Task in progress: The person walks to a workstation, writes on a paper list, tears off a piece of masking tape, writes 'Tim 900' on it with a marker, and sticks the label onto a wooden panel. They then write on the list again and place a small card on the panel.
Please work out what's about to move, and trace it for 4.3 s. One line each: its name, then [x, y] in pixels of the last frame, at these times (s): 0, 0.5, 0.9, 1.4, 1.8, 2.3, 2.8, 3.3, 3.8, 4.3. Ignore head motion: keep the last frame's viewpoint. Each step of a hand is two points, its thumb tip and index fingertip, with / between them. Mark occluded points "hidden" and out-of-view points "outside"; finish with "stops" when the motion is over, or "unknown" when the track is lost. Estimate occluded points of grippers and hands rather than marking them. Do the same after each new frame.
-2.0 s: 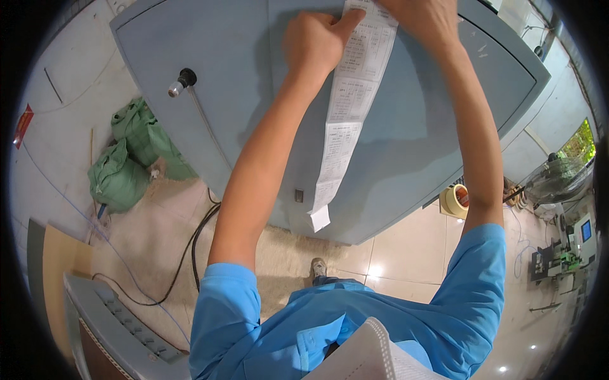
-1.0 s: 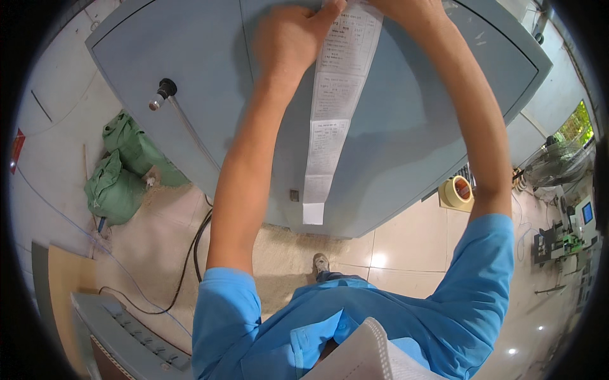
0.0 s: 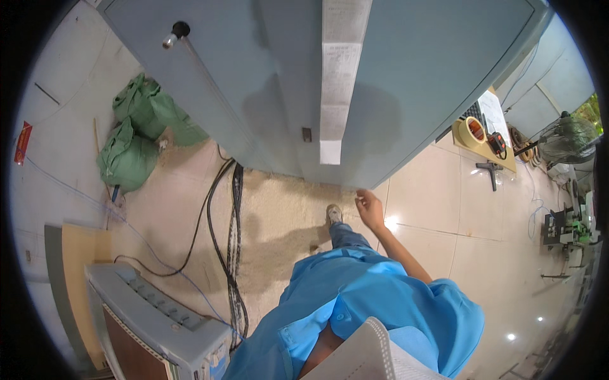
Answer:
long strip of printed labels: [341, 52] [341, 52] [339, 94] [339, 112] [341, 166] [359, 214] [310, 289] [238, 277] [276, 181] [339, 73]
small white printed label: hidden hidden hidden hidden [327, 177] [332, 188] [328, 206] [334, 186] [347, 204] [329, 188]
left hand: [302, 284]/[298, 284] [259, 237]/[262, 235] [294, 294]/[291, 294] [281, 266]/[282, 266] [307, 221]/[300, 210] [323, 214]/[322, 207] [324, 215]/[326, 206] [346, 194]/[347, 182] [346, 190]/[342, 177] [320, 177]/[313, 168]
right hand: [356, 201]/[358, 191] [346, 127]/[356, 121] [334, 132]/[338, 125] [338, 144]/[334, 144] [341, 163]/[334, 166] [346, 169]/[339, 171] [338, 213]/[334, 204] [349, 183]/[346, 178] [360, 167]/[359, 165] [428, 98]/[423, 102]

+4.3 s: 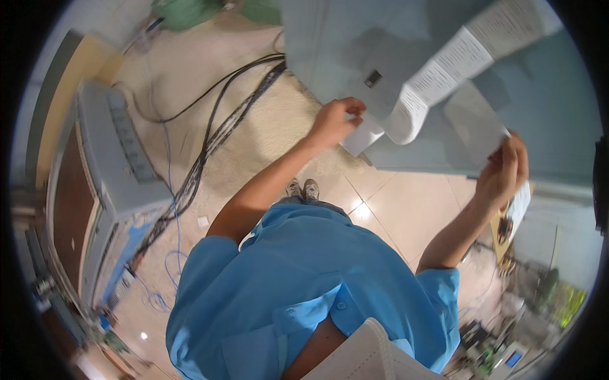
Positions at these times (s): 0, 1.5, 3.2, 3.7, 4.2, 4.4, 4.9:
long strip of printed labels: [471, 52] hidden hidden hidden hidden hidden [464, 87]
small white printed label: [363, 134] [74, 151] [77, 138] stops
left hand: [364, 118]/[363, 106] [82, 156]/[84, 157] [83, 139]/[85, 143] [83, 140]/[85, 143] [83, 139]/[87, 145] [84, 140]/[88, 145] [129, 153]/[135, 152]
right hand: [509, 140]/[502, 138] [80, 145]/[82, 143] [84, 135]/[86, 131] [83, 136]/[86, 131] [82, 133]/[83, 126] [79, 131]/[80, 126] [81, 148]/[77, 146]

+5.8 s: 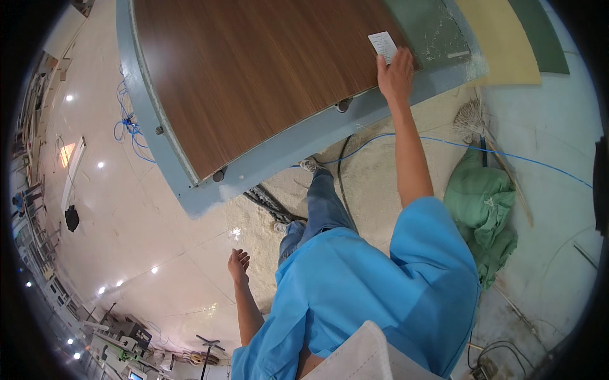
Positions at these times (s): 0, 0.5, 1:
left hand: [233, 248]/[242, 249] [246, 261]/[256, 259] [255, 297]/[258, 295]
right hand: [375, 58]/[398, 48] [379, 67]/[392, 64] [210, 160]/[218, 153]

